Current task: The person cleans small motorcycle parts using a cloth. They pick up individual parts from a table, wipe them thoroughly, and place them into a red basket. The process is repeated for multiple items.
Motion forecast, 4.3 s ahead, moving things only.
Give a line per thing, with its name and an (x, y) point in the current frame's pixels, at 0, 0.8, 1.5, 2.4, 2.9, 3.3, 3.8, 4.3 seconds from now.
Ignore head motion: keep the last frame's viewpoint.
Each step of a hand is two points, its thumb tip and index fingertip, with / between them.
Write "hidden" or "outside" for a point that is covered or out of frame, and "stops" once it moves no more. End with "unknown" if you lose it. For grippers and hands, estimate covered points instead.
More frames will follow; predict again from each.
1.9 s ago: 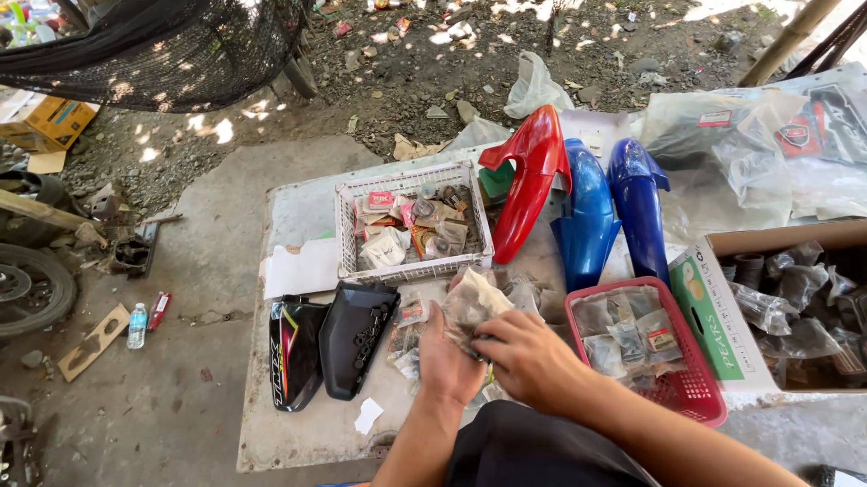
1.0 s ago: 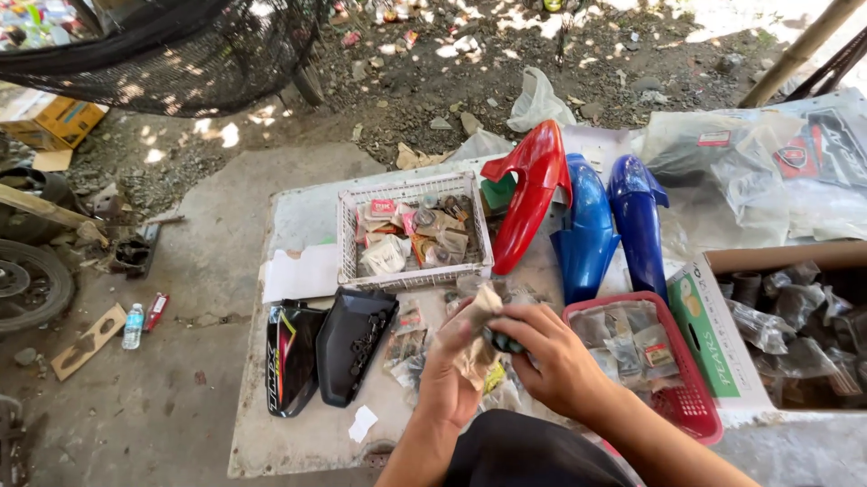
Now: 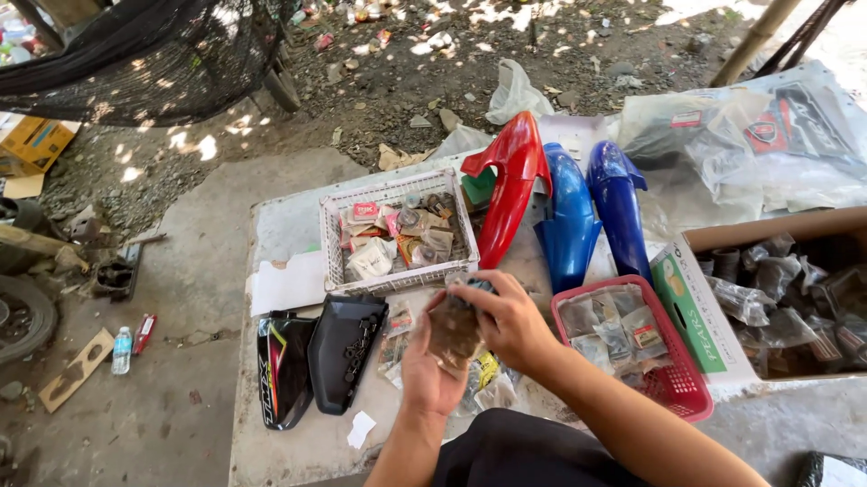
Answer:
blue-grey cloth: (471, 288) (473, 272) (442, 343) (442, 356) (469, 298) (477, 299) (469, 327) (453, 342)
clear parts packet with white label: (454, 331) (456, 322) (461, 314) (450, 306) (459, 335) (466, 336) (463, 305) (456, 308)
left hand: (425, 314)/(445, 291) (419, 310)/(462, 286) (422, 313)/(449, 291) (403, 309)/(443, 307) (424, 320)/(455, 292) (428, 319)/(462, 285) (432, 319)/(463, 290) (420, 323)/(447, 291)
right hand: (483, 313)/(454, 290) (478, 289)/(458, 264) (453, 366)/(435, 337) (463, 381)/(432, 360) (483, 316)/(463, 293) (484, 325)/(467, 303) (473, 344)/(468, 323) (463, 371)/(455, 360)

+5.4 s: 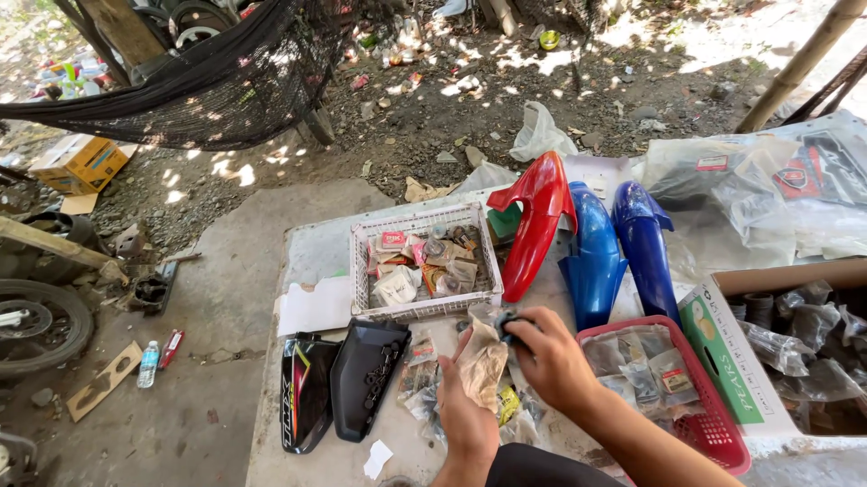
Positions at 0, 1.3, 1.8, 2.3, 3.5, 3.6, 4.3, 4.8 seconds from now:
blue-grey cloth: (509, 326) (504, 397) (526, 326) (489, 347) (536, 313) (530, 316) (573, 310) (539, 316)
clear parts packet with white label: (481, 360) (500, 347) (493, 345) (487, 338) (499, 348) (506, 366) (522, 360) (500, 368)
left hand: (441, 361)/(476, 331) (479, 356)/(491, 354) (458, 358)/(480, 353) (460, 346)/(481, 320) (472, 349)/(480, 326) (487, 351)/(495, 331) (523, 346)/(528, 328) (518, 360)/(510, 334)
right hand: (512, 347)/(505, 326) (506, 414)/(497, 397) (527, 336)/(521, 316) (503, 359)/(482, 336) (540, 310)/(520, 285) (541, 304)/(532, 272) (579, 327)/(566, 303) (556, 331)/(538, 312)

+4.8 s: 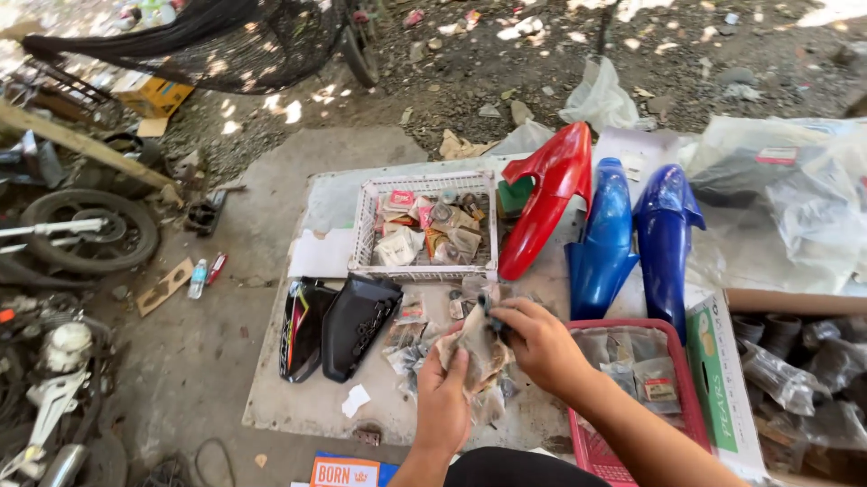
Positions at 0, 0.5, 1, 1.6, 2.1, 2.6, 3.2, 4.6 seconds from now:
blue-grey cloth: (492, 317) (466, 319) (450, 332) (431, 315) (496, 311) (553, 351) (535, 366) (382, 356)
clear parts packet with white label: (474, 349) (468, 317) (497, 308) (497, 294) (513, 317) (526, 334) stops
small packet with brown part: hidden hidden hidden hidden hidden hidden (495, 391) (457, 317)
left hand: (464, 355)/(466, 327) (457, 338)/(463, 308) (446, 325)/(467, 307) (429, 326)/(455, 316) (445, 310)/(466, 302) (512, 331)/(519, 333) (491, 351)/(496, 351) (408, 294)/(447, 280)
right hand: (507, 335)/(491, 313) (468, 347)/(467, 315) (452, 362)/(445, 337) (441, 336)/(422, 308) (504, 316)/(494, 289) (550, 343)/(547, 328) (543, 356)/(540, 350) (381, 380)/(371, 343)

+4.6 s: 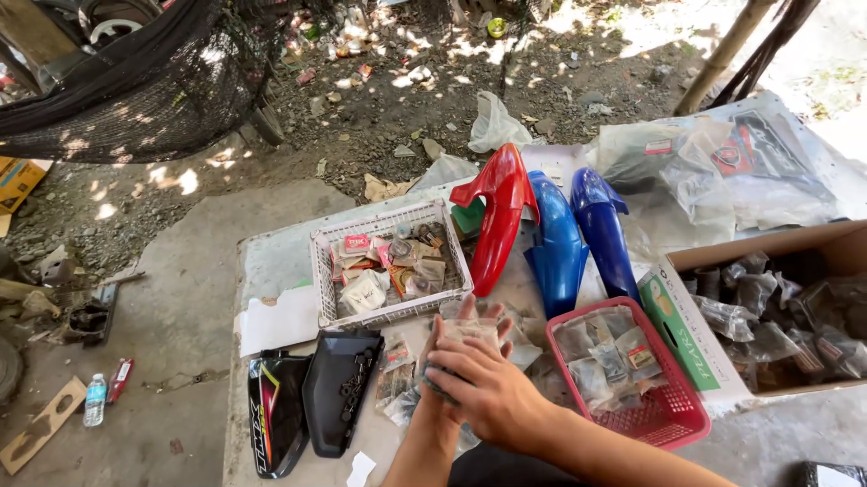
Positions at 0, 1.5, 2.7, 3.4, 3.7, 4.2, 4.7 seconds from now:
blue-grey cloth: (440, 383) (681, 463) (521, 410) (445, 415) (443, 393) (473, 362) (481, 342)
small packet with brown part: (470, 337) (651, 419) stops
dusty tan parts packet: hidden hidden hidden (421, 387) (428, 375) (432, 372) (481, 380)
left hand: (435, 320)/(468, 297) (654, 407)/(633, 385) (520, 419)/(522, 418) (425, 404)/(423, 399) (419, 404)/(419, 403) (423, 365)/(432, 361) (457, 359)/(491, 347)
right hand: (444, 409)/(427, 372) (679, 449)/(679, 460) (525, 404)/(523, 415) (437, 392)/(443, 404) (442, 374)/(446, 381) (455, 357)/(461, 348) (493, 338)/(481, 322)

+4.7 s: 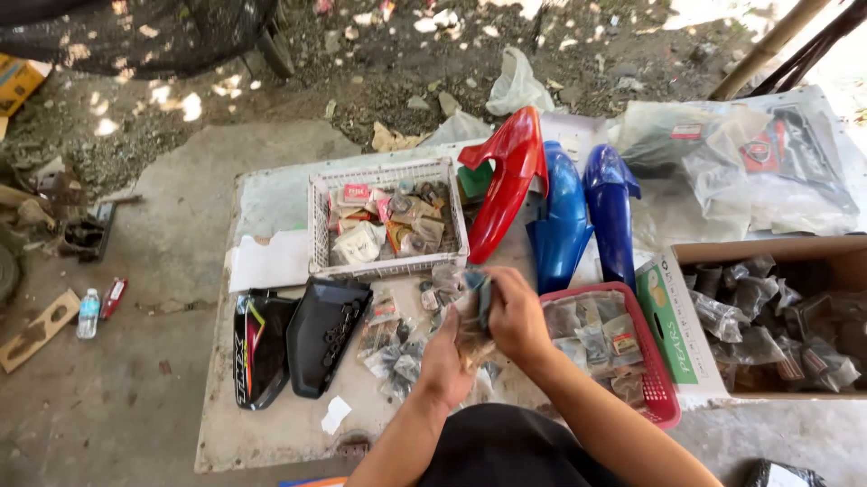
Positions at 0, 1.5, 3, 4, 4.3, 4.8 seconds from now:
blue-grey cloth: (478, 294) (479, 283) (478, 310) (482, 356) (480, 305) (461, 296)
dusty tan parts packet: (471, 331) (463, 314) (443, 276) (467, 294) (457, 302) hidden
left hand: (450, 308)/(486, 301) (446, 310)/(478, 306) (402, 285)/(447, 263) (461, 289)/(431, 272) (446, 292)/(473, 295) (456, 293)/(484, 288)
right hand: (490, 291)/(480, 274) (492, 278)/(482, 259) (474, 342)/(470, 339) (493, 305)/(476, 292) (489, 317)/(478, 300) (475, 299)/(469, 260)

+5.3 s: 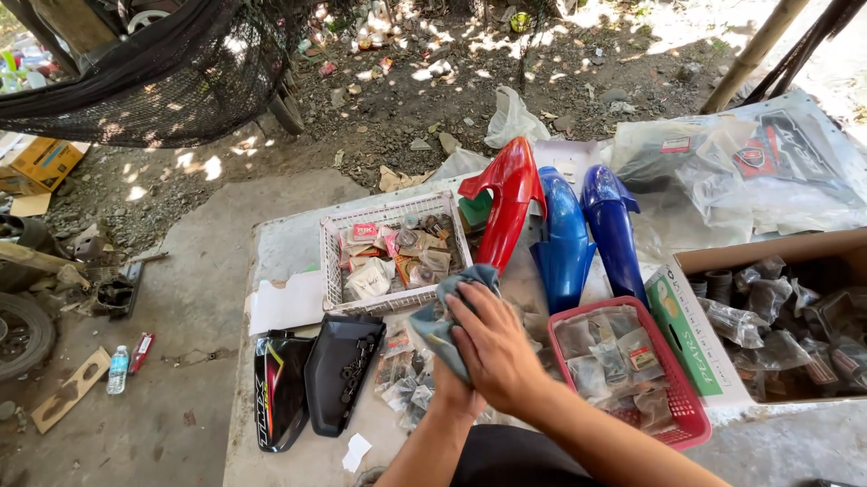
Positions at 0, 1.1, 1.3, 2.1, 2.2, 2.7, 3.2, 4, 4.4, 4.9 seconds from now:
blue-grey cloth: (446, 319) (477, 290) (499, 278) (464, 328) (442, 343) (444, 338) (506, 262) (437, 302) (431, 303) (447, 278)
dusty tan parts packet: hidden (462, 306) (464, 317) (439, 311) (444, 302) (442, 304) (440, 307) (452, 328) (446, 291) (444, 305)
left hand: (462, 312)/(479, 294) (444, 300)/(471, 290) (428, 304)/(453, 292) (450, 307)/(453, 300) (449, 309)/(456, 300) (447, 309)/(461, 296) (412, 311)/(441, 296) (429, 323)/(452, 301) (422, 318)/(448, 296) (434, 316)/(458, 289)
right hand: (455, 332)/(449, 297) (474, 264)/(481, 289) (502, 234)/(500, 272) (469, 304)/(471, 311) (441, 330)/(447, 325) (454, 332)/(455, 326) (517, 243)/(525, 261) (452, 333)/(443, 299) (453, 331)/(436, 306) (455, 321)/(450, 287)

